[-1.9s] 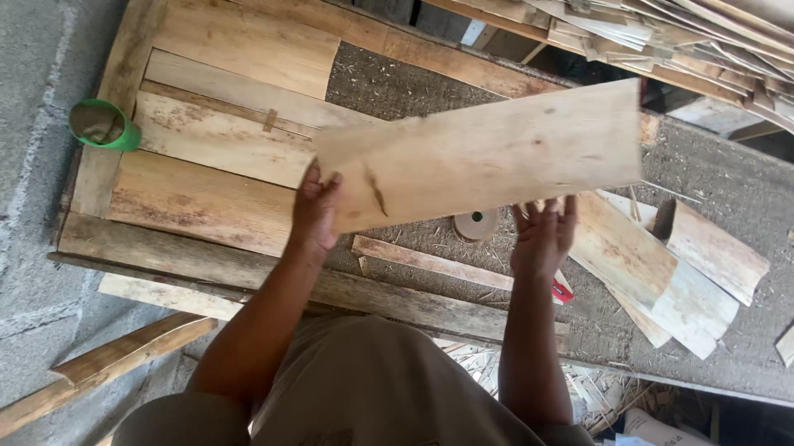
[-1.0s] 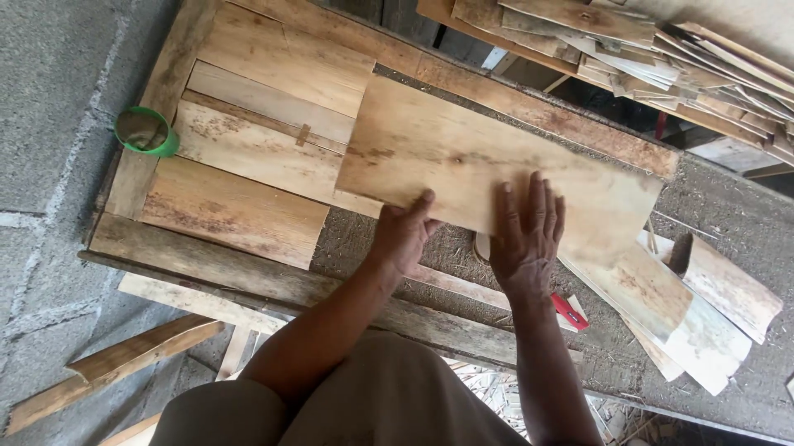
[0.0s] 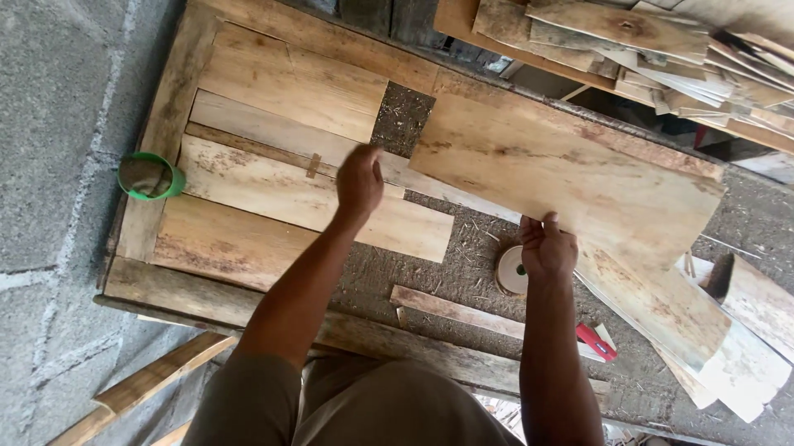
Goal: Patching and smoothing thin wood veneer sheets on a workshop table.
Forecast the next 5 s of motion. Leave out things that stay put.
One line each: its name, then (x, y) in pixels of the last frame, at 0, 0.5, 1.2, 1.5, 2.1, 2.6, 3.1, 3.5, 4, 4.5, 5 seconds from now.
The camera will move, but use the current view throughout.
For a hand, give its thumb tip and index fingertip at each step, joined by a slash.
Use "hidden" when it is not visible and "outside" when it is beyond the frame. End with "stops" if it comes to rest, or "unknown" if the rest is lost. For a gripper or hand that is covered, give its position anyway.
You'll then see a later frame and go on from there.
wide pale veneer sheet with a dark streak and knot: (564, 176) (518, 134) (494, 134) (496, 134) (592, 156) (546, 241) (496, 275) (487, 288) stops
brown-speckled veneer sheet: (658, 304) (658, 304) (658, 304) (658, 304) (658, 304) (658, 304) (658, 304) (658, 304) (680, 303) (662, 235) (662, 235)
left hand: (376, 158)/(382, 150) (364, 122)/(375, 97) (371, 120)/(375, 93) (370, 120)/(375, 94) (368, 122)/(373, 94) (376, 123)/(376, 96) (379, 122)/(382, 94) (380, 121)/(382, 95) (382, 122)/(384, 96) (379, 123)/(381, 100) (377, 129)/(380, 102)
right hand: (556, 212)/(550, 205) (519, 168)/(513, 165) (505, 168)/(501, 167) (507, 168)/(501, 168) (679, 161)/(666, 149) (603, 203)/(593, 195) (507, 233)/(505, 232) (554, 241)/(543, 234) (577, 249)/(588, 247) (571, 236)/(580, 207) (576, 237)/(582, 209)

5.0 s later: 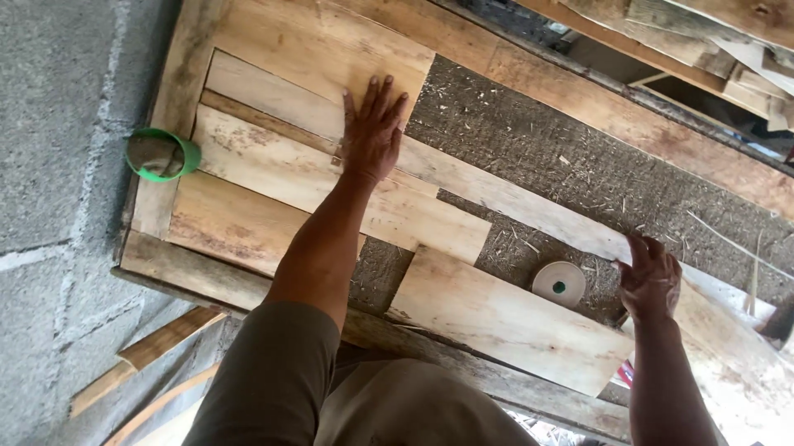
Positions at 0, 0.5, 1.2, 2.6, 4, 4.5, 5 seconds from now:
wide pale veneer sheet with a dark streak and knot: (506, 320) (506, 320) (506, 320) (553, 150) (694, 190) (568, 125) (553, 127)
right hand: (614, 264)/(629, 235) (613, 261)/(626, 236) (609, 267)/(624, 238) (591, 118)/(580, 122) (734, 247)/(742, 241) (584, 186)/(580, 180) (566, 183)/(564, 172)

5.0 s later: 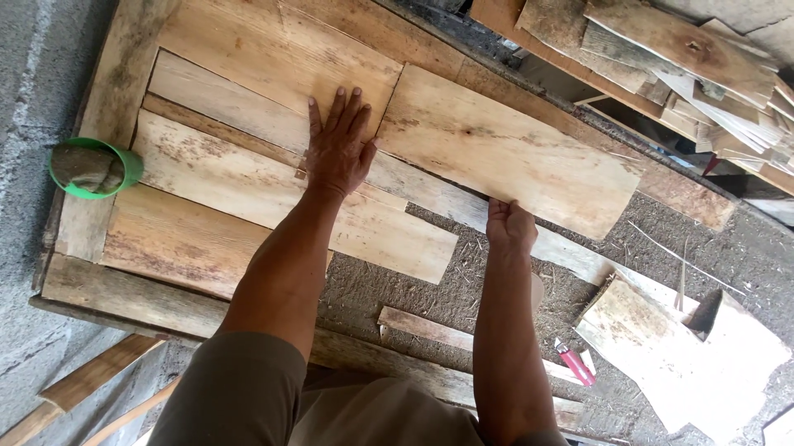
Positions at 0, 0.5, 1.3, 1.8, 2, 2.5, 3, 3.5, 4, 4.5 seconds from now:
wide pale veneer sheet with a dark streak and knot: (506, 149) (503, 154) (496, 151) (492, 148) (493, 149) (494, 151) (489, 149) (488, 148) (493, 143) (498, 149)
left hand: (374, 137)/(366, 104) (379, 140)/(368, 105) (383, 135)/(373, 100) (383, 134)/(373, 100) (381, 135)/(373, 101) (379, 135)/(371, 101) (379, 130)/(382, 101) (382, 129)/(387, 108) (366, 130)/(379, 106) (373, 133)/(376, 115)
right hand: (518, 200)/(516, 190) (523, 215)/(516, 211) (596, 229)/(601, 225) (589, 223)/(596, 221) (589, 223)/(594, 221) (588, 224)/(593, 222) (583, 224)/(589, 220) (581, 223)/(587, 221) (562, 212)/(584, 218) (561, 212)/(589, 217)

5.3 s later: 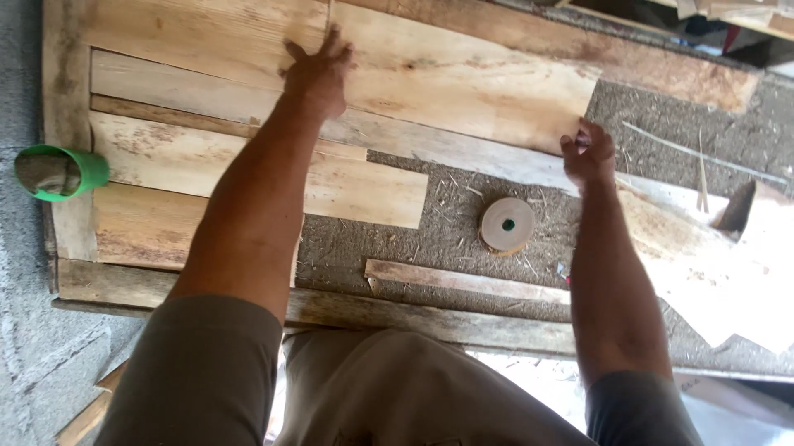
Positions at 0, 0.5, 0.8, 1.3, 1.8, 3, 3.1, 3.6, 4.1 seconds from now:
red utility knife: (566, 274) (566, 274) (580, 282) (551, 193) (381, 41) (361, 29) (361, 29) (358, 28) (368, 11)
left hand: (329, 90)/(351, 40) (342, 94)/(340, 33) (352, 99)/(347, 32) (339, 109)/(344, 49) (340, 95)/(343, 58) (337, 92)/(340, 55) (336, 94)/(340, 53) (341, 87)/(341, 53) (355, 94)/(275, 54)
right hand: (563, 140)/(581, 122) (618, 280)/(622, 264) (581, 285)/(594, 273) (554, 208)/(552, 195) (388, 48)/(375, 34) (373, 30)/(355, 15) (375, 32)/(357, 17) (366, 35)/(356, 19) (385, 19)/(369, 5)

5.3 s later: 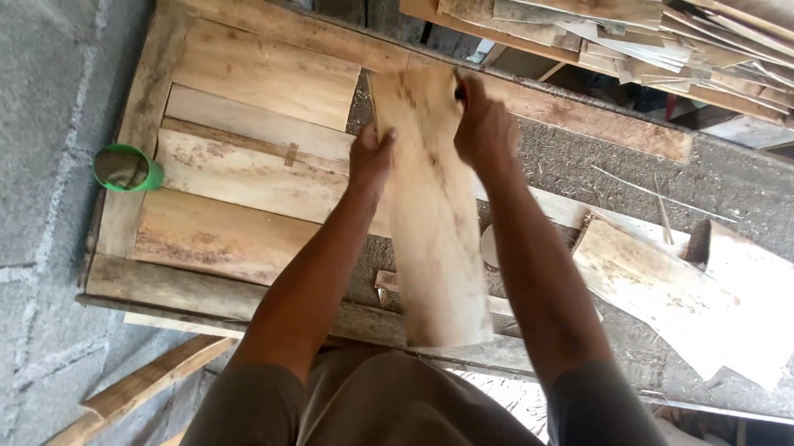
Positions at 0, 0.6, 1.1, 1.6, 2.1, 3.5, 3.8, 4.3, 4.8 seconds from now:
wide pale veneer sheet with a dark streak and knot: (432, 204) (425, 212) (426, 195) (430, 187) stops
red utility knife: (459, 89) (462, 130) (460, 125) (457, 131) (457, 137) (454, 150) (451, 157) (452, 165) (452, 171)
left hand: (394, 130)/(390, 123) (426, 171)/(410, 141) (423, 284)/(430, 223) (417, 277)/(431, 219) (420, 278)/(432, 215) (418, 264)/(430, 207) stops
right hand: (468, 103)/(462, 80) (469, 150)/(467, 124) (466, 158)/(463, 123) (461, 160)/(461, 127) (461, 167)/(460, 134) (459, 178)/(456, 148) (461, 188)/(458, 154) (459, 197)/(458, 160) (458, 203)/(455, 166)

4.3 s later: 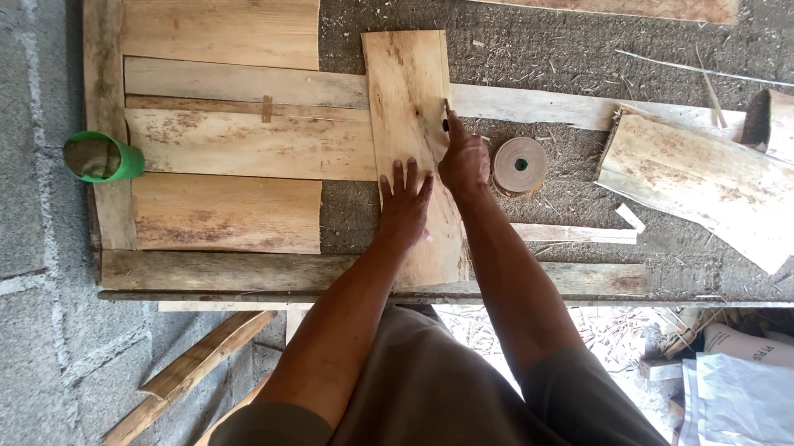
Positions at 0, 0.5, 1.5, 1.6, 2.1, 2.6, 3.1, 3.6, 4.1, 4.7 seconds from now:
red utility knife: (447, 118) (447, 125) (448, 144) (448, 147) (450, 162) (452, 183) (453, 199) (455, 211) (455, 229) (458, 249)
right hand: (461, 152)/(452, 110) (460, 160)/(450, 118) (460, 180)/(455, 136) (461, 182)/(455, 139) (458, 191)/(455, 156) (463, 214)/(457, 179) (463, 231)/(457, 195) (465, 241)/(460, 207) (463, 250)/(460, 229) (471, 277)/(462, 246)

